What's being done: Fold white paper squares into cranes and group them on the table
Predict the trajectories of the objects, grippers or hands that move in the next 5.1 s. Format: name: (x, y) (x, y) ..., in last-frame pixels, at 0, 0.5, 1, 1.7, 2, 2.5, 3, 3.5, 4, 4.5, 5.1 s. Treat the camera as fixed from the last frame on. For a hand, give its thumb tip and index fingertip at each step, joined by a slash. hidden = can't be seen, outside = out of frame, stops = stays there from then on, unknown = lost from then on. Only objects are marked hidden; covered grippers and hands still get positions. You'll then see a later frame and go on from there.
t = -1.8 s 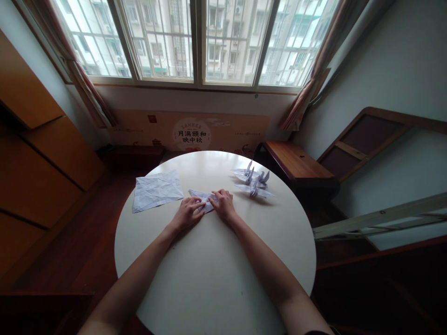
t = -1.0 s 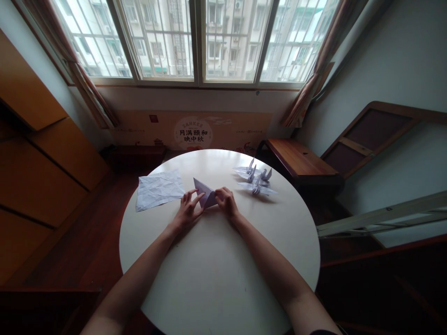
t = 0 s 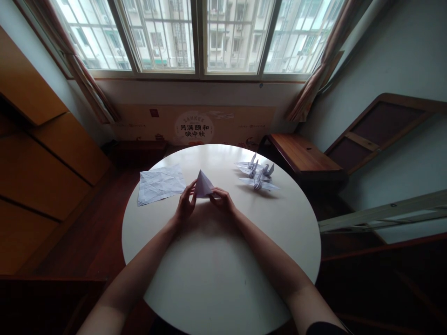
partly folded white origami paper: (203, 186) (204, 188) (207, 189) (210, 194) (210, 191) (212, 195) (213, 198) (211, 196) (211, 197) (212, 197) (216, 201)
left hand: (196, 193)/(196, 181) (198, 194)/(198, 182) (200, 196)/(201, 183) (203, 196)/(206, 185) (202, 195)/(203, 185) (204, 197)/(208, 190) (205, 201)/(208, 195) (206, 204)/(211, 198) (208, 207)/(210, 201) (211, 210)/(216, 206) (218, 221)/(226, 209)
right hand: (210, 196)/(207, 196) (206, 204)/(204, 202) (207, 200)/(207, 201) (201, 214)/(201, 202) (201, 210)/(201, 200) (201, 215)/(201, 205) (227, 185)/(222, 191) (214, 194)/(211, 192) (215, 192)/(212, 191) (218, 206)/(216, 200) (221, 200)/(220, 195)

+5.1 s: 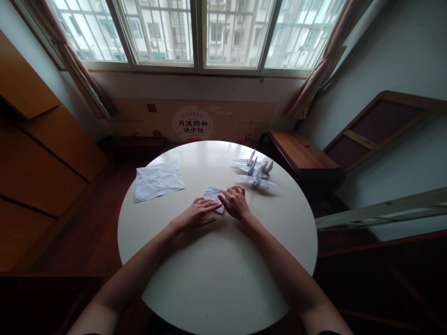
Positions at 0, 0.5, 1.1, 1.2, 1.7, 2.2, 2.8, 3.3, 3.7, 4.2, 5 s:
left hand: (216, 219)/(223, 207) (211, 209)/(212, 208) (204, 204)/(211, 199) (205, 204)/(210, 199) (205, 203)/(209, 201) (206, 202)/(208, 204) (205, 203)/(207, 201) (202, 203)/(207, 205) (203, 203)/(207, 204) (197, 200)/(203, 197) (212, 216)/(218, 214)
right hand: (218, 197)/(218, 193) (217, 199)/(216, 196) (215, 203)/(210, 200) (214, 205)/(211, 199) (217, 205)/(213, 202) (215, 205)/(217, 203) (219, 198)/(218, 201) (219, 200)/(215, 200) (218, 201)/(215, 201) (218, 202)/(215, 198) (224, 193)/(227, 192)

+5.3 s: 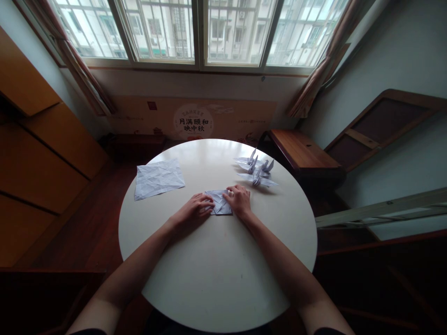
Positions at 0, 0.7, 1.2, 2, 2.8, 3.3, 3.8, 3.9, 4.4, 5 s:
partly folded white origami paper: (219, 202) (219, 203) (215, 202) (215, 203) (214, 199) (212, 195) stops
left hand: (212, 211)/(217, 209) (212, 211)/(216, 200) (210, 208)/(213, 199) (210, 207)/(213, 197) (211, 209)/(216, 202) (210, 205)/(211, 206) (208, 202)/(211, 202) (209, 203)/(211, 203) (208, 207)/(213, 208) (210, 204)/(214, 203)
right hand: (224, 193)/(226, 190) (223, 196)/(222, 185) (218, 201)/(214, 199) (217, 201)/(216, 201) (217, 200)/(216, 203) (215, 203)/(215, 207) (215, 201)/(212, 195) (215, 201)/(212, 197) (216, 202)/(215, 199) (218, 203)/(217, 198)

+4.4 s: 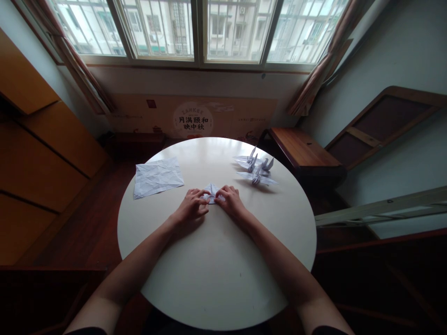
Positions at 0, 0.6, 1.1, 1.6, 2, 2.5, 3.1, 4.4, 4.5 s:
left hand: (207, 206)/(212, 206) (209, 203)/(214, 201) (208, 208)/(216, 205) (208, 200)/(206, 192) (207, 204)/(213, 198) (208, 208)/(208, 196) (205, 204)/(210, 196) (203, 194)/(204, 191) (204, 195)/(204, 184)

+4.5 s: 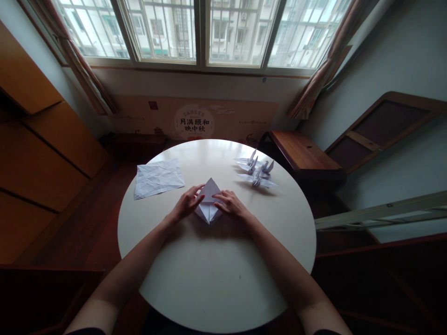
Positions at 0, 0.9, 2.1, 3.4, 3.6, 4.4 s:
partly folded white origami paper: (210, 202) (209, 199) (209, 197) (211, 195) (210, 193) (208, 198)
left hand: (204, 196)/(205, 186) (200, 197)/(204, 194) (203, 201)/(206, 201) (204, 204)/(208, 187) (201, 193)/(202, 189) (202, 200)/(205, 199)
right hand: (213, 204)/(212, 199) (216, 202)/(217, 198) (219, 199)/(218, 197) (229, 188)/(226, 190) (227, 189)/(223, 186) (211, 211)/(210, 201)

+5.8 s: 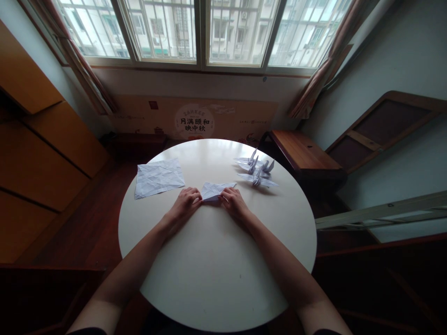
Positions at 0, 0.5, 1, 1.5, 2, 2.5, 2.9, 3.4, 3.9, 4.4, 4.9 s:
partly folded white origami paper: (213, 192) (214, 191) (215, 192) (213, 190) (212, 190) (218, 205) (218, 205) (216, 207) stops
left hand: (203, 200)/(202, 202) (198, 196)/(198, 198) (208, 207)/(214, 199) (207, 204)/(209, 198) (211, 209)/(216, 199) (210, 207)/(212, 206) (210, 207)/(212, 204) (209, 204)/(212, 201) (207, 204)/(213, 195) (209, 203)/(212, 194) (208, 203)/(213, 190)
right hand: (219, 198)/(219, 200) (219, 197)/(220, 199) (220, 197)/(216, 192) (219, 197)/(219, 201) (215, 200)/(213, 199) (222, 195)/(225, 193) (222, 195)/(224, 192) (218, 201)/(214, 200) (214, 205)/(212, 206) (216, 201)/(220, 209) (214, 206)/(217, 205)

